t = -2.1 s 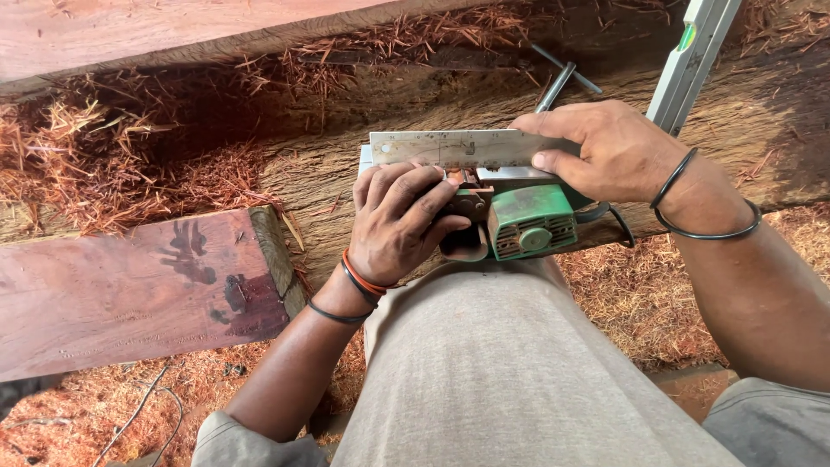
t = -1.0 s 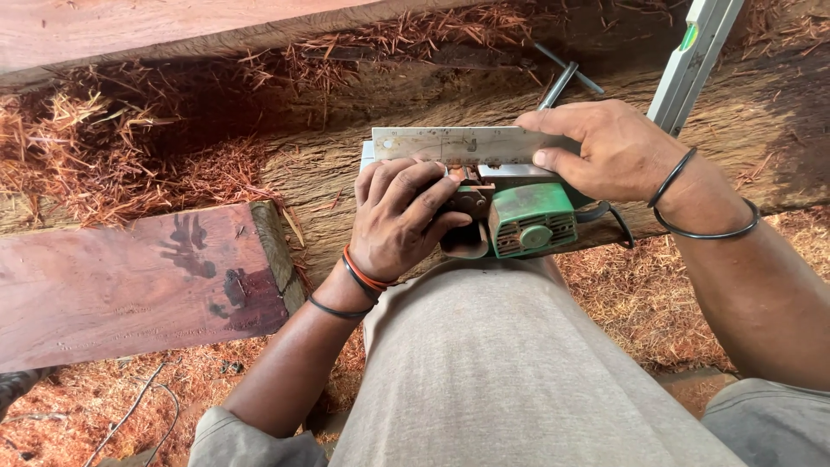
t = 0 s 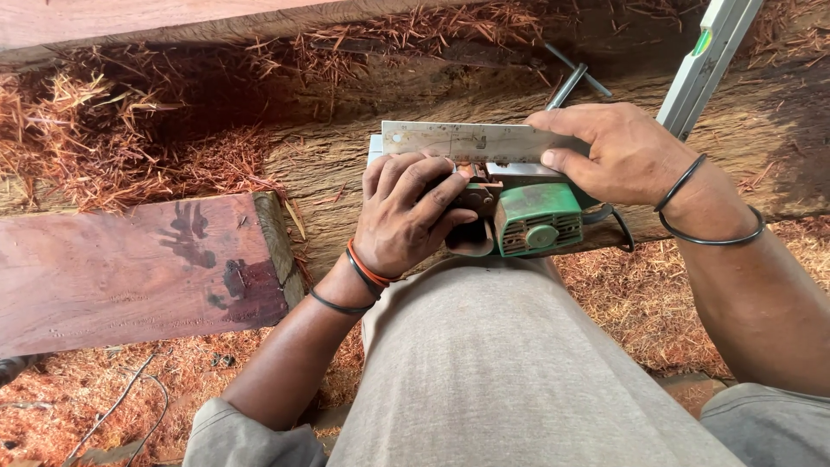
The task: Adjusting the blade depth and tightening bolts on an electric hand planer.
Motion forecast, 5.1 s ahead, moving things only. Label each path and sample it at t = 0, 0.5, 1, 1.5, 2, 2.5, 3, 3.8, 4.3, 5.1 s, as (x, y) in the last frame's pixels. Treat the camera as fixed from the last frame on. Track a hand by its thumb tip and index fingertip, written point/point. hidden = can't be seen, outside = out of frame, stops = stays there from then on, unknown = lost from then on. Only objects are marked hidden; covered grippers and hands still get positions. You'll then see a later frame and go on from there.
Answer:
metal try square with spirit level: (517, 143) (516, 144) (517, 144) (517, 144) (518, 144) (609, 80) (655, 48) stops
T-handle socket wrench: (569, 83) (569, 83) (569, 83) (569, 83) (569, 83) (569, 83) (569, 83) (591, 53) (478, 88) (459, 85)
green electric hand planer: (506, 197) (505, 199) (504, 198) (506, 200) (507, 199) (510, 187) (514, 177) (504, 157) (498, 157) (492, 162)
left hand: (471, 216)/(469, 173) (472, 218)/(467, 173) (471, 218)/(467, 172) (472, 216)/(468, 173) (473, 217)/(466, 173) (476, 218)/(467, 164) (473, 218)/(478, 164) (472, 205)/(474, 152) (468, 206)/(472, 156) (461, 207)/(471, 161)
right hand: (549, 156)/(531, 124) (546, 157)/(530, 123) (547, 156)/(529, 123) (548, 158)/(534, 122) (550, 157)/(535, 121) (636, 111)/(626, 75) (656, 70)/(659, 70) (591, 95)/(585, 81) (505, 109)/(498, 106) (472, 88)/(481, 110)

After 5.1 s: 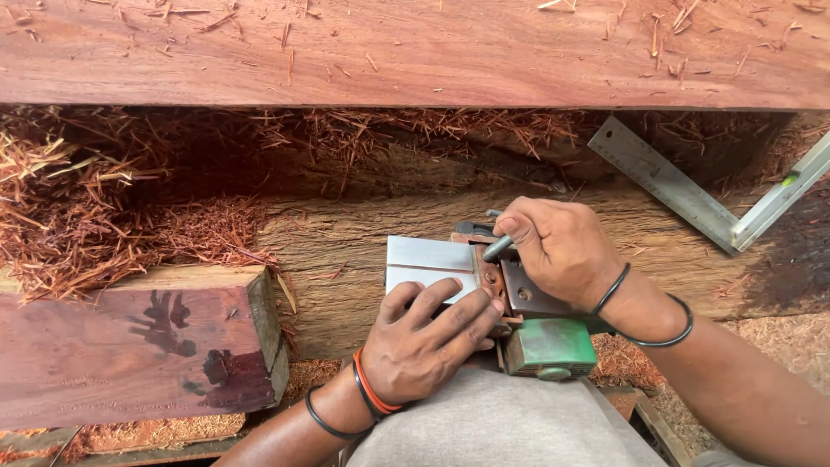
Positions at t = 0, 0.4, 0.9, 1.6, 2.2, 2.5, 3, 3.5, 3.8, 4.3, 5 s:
T-handle socket wrench: (503, 243) (508, 244) (511, 246) (514, 247) (533, 290) (537, 297) (533, 298) (533, 296) (529, 296) (537, 301) (535, 263)
right hand: (504, 216)/(505, 226) (512, 217)/(511, 229) (519, 216)/(514, 230) (516, 218)/(513, 227) (537, 286)/(521, 283) (551, 305)/(527, 293) (543, 304)/(517, 290) (545, 299)/(519, 290) (542, 295)/(517, 284) (554, 316)/(528, 291) (569, 257)/(542, 253)

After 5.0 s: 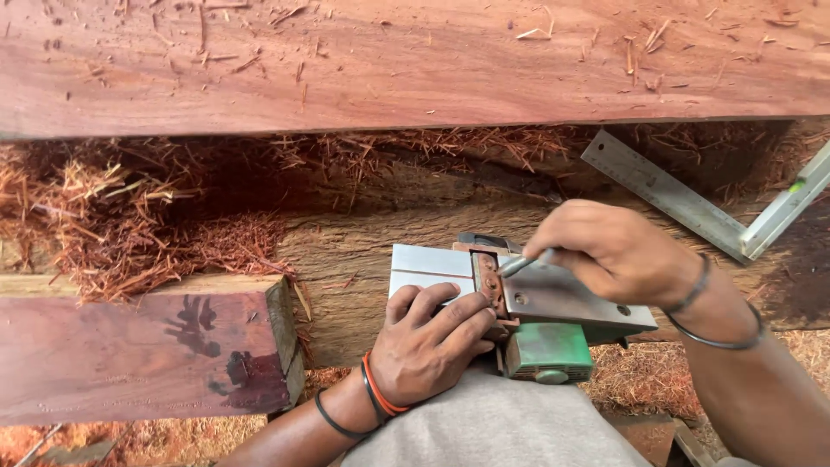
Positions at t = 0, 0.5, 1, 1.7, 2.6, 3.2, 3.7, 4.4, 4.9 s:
T-handle socket wrench: (521, 262) (509, 266) (510, 266) (513, 265) (509, 268) (505, 270) (504, 269) (520, 260) (511, 268)
right hand: (559, 259)/(533, 255) (527, 258)/(514, 250) (523, 255)/(498, 248) (493, 282)/(516, 249) (492, 244)/(506, 254) (495, 225)/(506, 242) (495, 223)/(504, 238) (500, 276)/(514, 255) (547, 297)/(509, 270)

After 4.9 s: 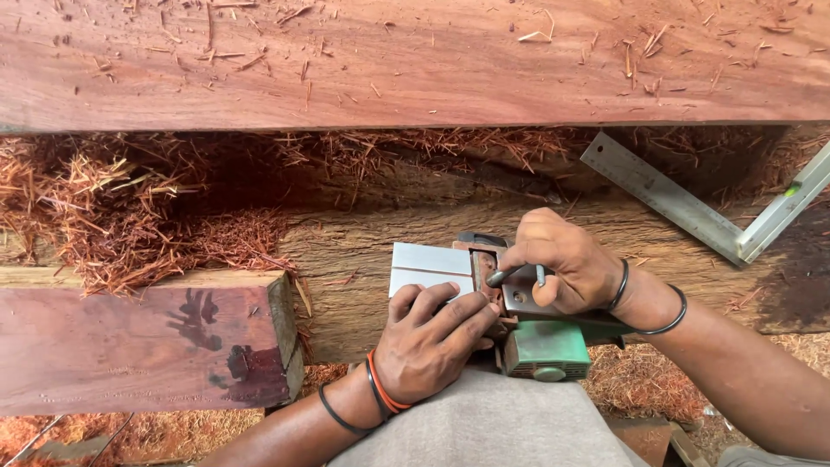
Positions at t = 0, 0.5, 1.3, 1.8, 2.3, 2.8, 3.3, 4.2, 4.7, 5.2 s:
T-handle socket wrench: (510, 271) (517, 271) (499, 251) (502, 250) (501, 249) (506, 275) (499, 268) (518, 266) (510, 289) (507, 287)
right hand: (544, 300)/(507, 273) (537, 269)/(520, 269) (501, 229)/(503, 243) (505, 220)/(508, 235) (509, 233)/(510, 234) (518, 286)/(502, 276) (506, 260)/(497, 264) (524, 267)/(520, 262) (522, 291)/(512, 286) (511, 257)/(523, 273)

